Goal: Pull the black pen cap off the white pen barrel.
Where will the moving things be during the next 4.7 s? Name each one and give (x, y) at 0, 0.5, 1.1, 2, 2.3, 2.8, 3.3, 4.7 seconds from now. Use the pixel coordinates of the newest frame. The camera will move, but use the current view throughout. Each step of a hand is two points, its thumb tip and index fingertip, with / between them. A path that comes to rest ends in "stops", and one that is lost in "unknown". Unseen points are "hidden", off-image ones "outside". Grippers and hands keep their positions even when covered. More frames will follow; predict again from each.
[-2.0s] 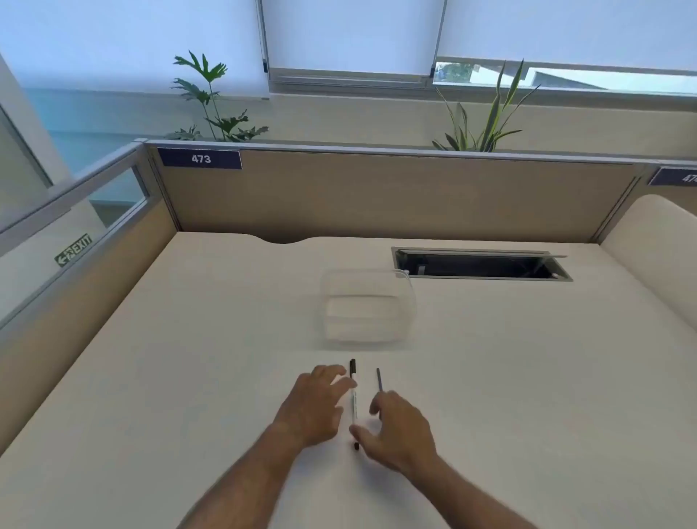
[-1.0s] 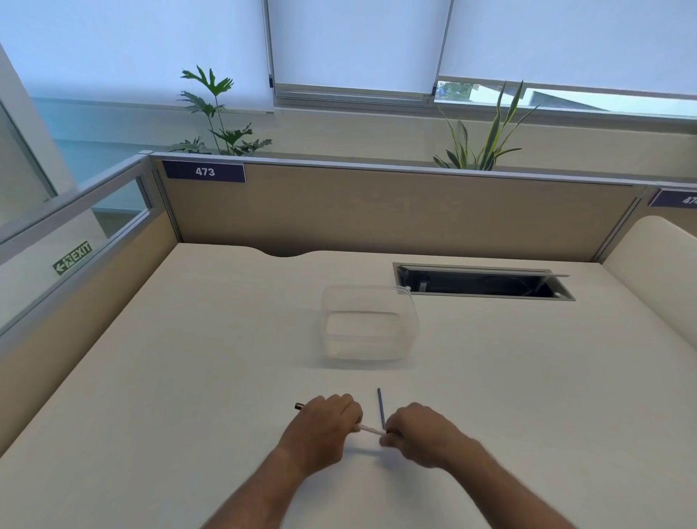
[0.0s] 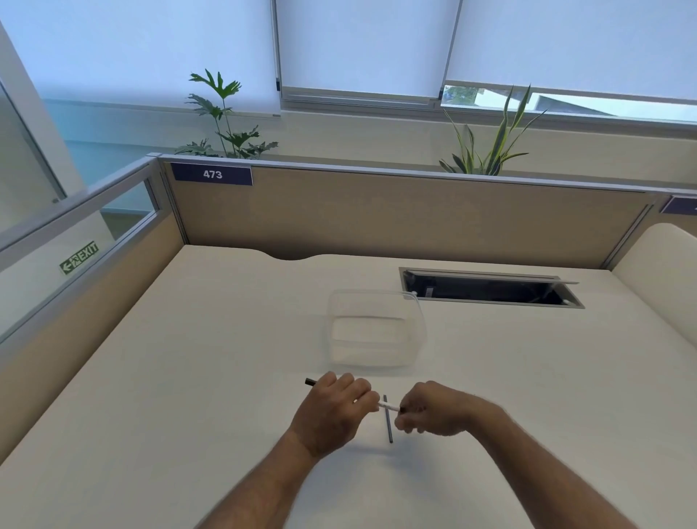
left hand: (372, 395)/(364, 399) (375, 396)/(366, 398) (368, 405)/(355, 411) (378, 404)/(366, 421) (377, 406)/(366, 413) (382, 404)/(374, 419) (378, 399)/(382, 403) (379, 400)/(375, 401)
right hand: (400, 422)/(408, 431) (402, 411)/(401, 416) (398, 406)/(407, 417) (404, 402)/(409, 413) (394, 411)/(401, 413) (402, 406)/(406, 408) (402, 398)/(406, 407) (396, 402)/(401, 415)

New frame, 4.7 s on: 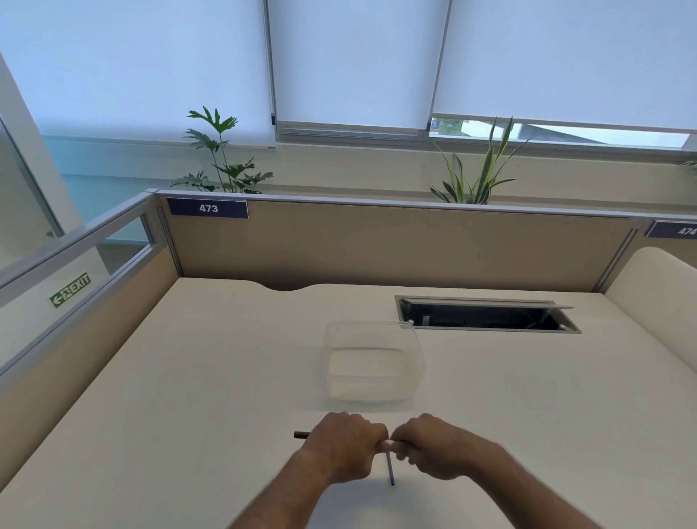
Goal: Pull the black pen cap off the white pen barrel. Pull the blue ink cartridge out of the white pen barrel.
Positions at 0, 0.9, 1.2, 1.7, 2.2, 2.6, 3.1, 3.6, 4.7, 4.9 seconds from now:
white pen barrel: (345, 440) (347, 444) (346, 443) (338, 440) (347, 412) (350, 423) (357, 419) (380, 407) (362, 416) (363, 411)
black pen cap: hidden hidden (396, 442) (406, 430) (417, 431) (420, 448) stops
left hand: (379, 440)/(375, 441) (384, 435)/(391, 441) (384, 435)/(394, 440) (374, 426)/(379, 433) (365, 403)/(358, 404) (365, 404)/(353, 401) (362, 393)/(352, 394) (360, 412)/(349, 418) (322, 462)/(299, 442) (323, 462)/(300, 442)
right hand: (397, 442)/(402, 456) (402, 456)/(421, 458) (400, 458)/(409, 454) (410, 444)/(418, 440) (415, 435)/(429, 450) (415, 451)/(426, 464) (388, 448)/(405, 448) (404, 408)/(408, 399) (364, 411)/(362, 387) (367, 408)/(365, 384)

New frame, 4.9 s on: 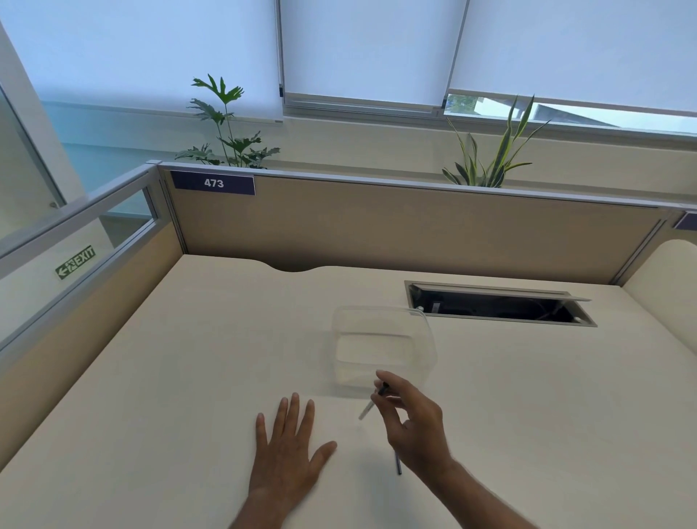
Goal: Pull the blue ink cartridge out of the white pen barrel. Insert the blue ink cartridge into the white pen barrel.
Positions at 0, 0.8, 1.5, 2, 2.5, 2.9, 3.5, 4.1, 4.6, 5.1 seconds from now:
white pen barrel: (374, 401) (376, 400) (375, 404) (381, 395) (389, 381) (393, 378) (375, 387) (351, 381) (347, 383) (349, 390)
dark ink cartridge: hidden hidden (363, 425) (360, 421) (352, 413) (363, 391) (373, 378) (389, 353) (389, 370) (389, 370)
left hand: (329, 449)/(306, 427) (329, 453)/(319, 429) (330, 453)/(321, 432) (363, 436)/(352, 402) (360, 417)/(359, 414) (372, 388)/(375, 387) (379, 371)/(382, 373) (356, 376)/(351, 369) (353, 370)/(354, 362) (357, 374)/(361, 371)
right hand: (378, 398)/(377, 374) (377, 396)/(378, 374) (376, 399)/(374, 382) (385, 384)/(385, 364) (397, 368)/(403, 354) (405, 387)/(413, 388) (373, 400)/(382, 387) (396, 365)/(394, 359) (402, 344)/(399, 330) (393, 423)/(407, 429)

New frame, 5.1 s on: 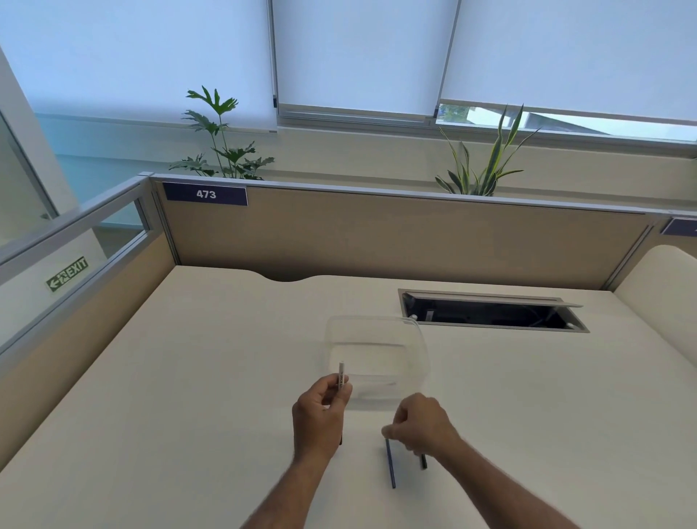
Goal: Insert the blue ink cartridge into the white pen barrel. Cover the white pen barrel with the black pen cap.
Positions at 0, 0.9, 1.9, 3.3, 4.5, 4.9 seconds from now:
white pen barrel: (341, 402) (341, 408) (347, 407) (342, 408) (339, 420) (339, 421)
black pen cap: (423, 458) (423, 458) (423, 458) (425, 457) (403, 396) (394, 403)
blue ink cartridge: (390, 461) (397, 466) (385, 355) hidden hidden hidden
left hand: (349, 385)/(352, 383) (348, 390)/(352, 388) (362, 398)/(365, 385) (358, 399)/(364, 383) (365, 407)/(371, 409) (365, 410)/(374, 406)
right hand: (386, 435)/(400, 440) (398, 460)/(407, 457) (383, 357)/(385, 347) (415, 442)/(433, 443) (407, 398)/(407, 394) (398, 408)/(396, 402)

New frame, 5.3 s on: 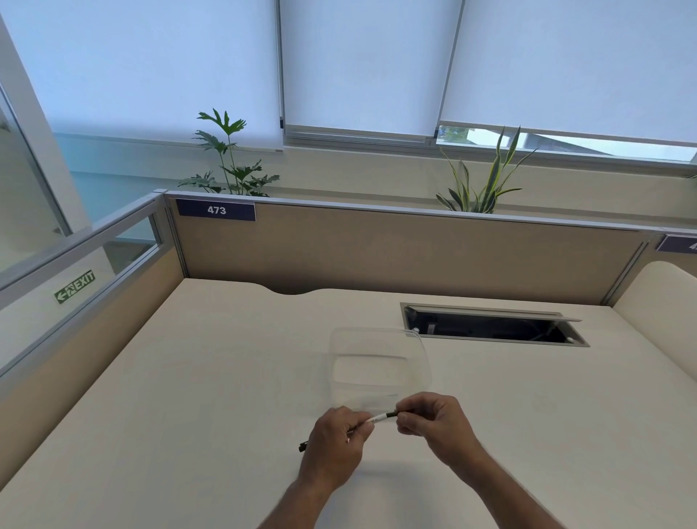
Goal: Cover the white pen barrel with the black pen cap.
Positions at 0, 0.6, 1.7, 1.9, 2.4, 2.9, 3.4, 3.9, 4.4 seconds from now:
white pen barrel: (344, 431) (347, 436) (349, 442) (349, 438) (350, 444) (346, 451) (352, 448) (349, 438) (349, 434)
left hand: (371, 424)/(377, 417) (379, 432)/(383, 427) (386, 440)/(388, 432) (385, 444)/(388, 426) (384, 436)/(383, 433) (379, 439)/(378, 460) (388, 437)/(384, 447) (390, 440)/(391, 421) (390, 439)/(387, 430)
right hand: (400, 420)/(397, 413) (392, 430)/(394, 429) (392, 433)/(393, 443) (391, 428)/(398, 451) (398, 422)/(391, 416) (394, 439)/(389, 443) (400, 431)/(395, 439) (395, 429)/(392, 441) (394, 435)/(396, 454)

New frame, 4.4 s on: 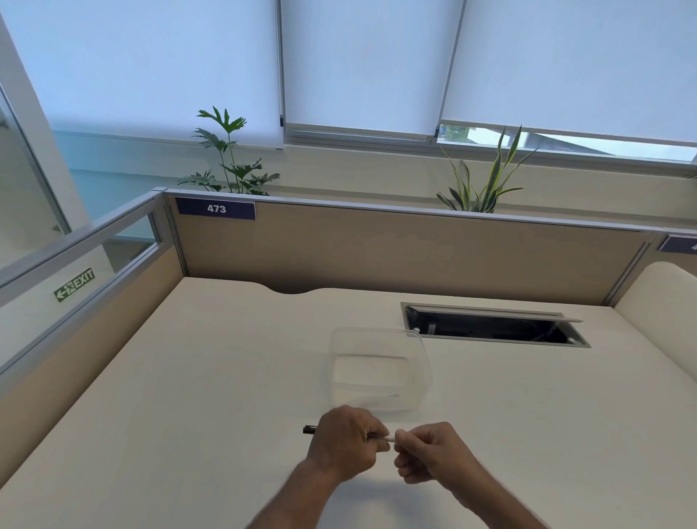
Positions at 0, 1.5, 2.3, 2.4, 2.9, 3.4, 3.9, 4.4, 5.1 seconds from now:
white pen barrel: (350, 435) (353, 443) (355, 441) (355, 446) (357, 435) (360, 445) (361, 451) (356, 429) (358, 449)
left hand: (390, 440)/(388, 431) (385, 435)/(387, 445) (393, 436)/(390, 443) (393, 439)/(388, 453) (396, 441)/(394, 436) (397, 433)/(390, 445) (392, 433)/(384, 460) (399, 437)/(384, 429) (392, 435)/(383, 462)
right hand: (395, 436)/(396, 455) (410, 445)/(411, 445) (408, 432)/(417, 454) (408, 437)/(418, 456) (406, 423)/(425, 465) (412, 422)/(418, 452) (408, 425)/(416, 460) (407, 416)/(417, 459) (406, 429)/(419, 453)

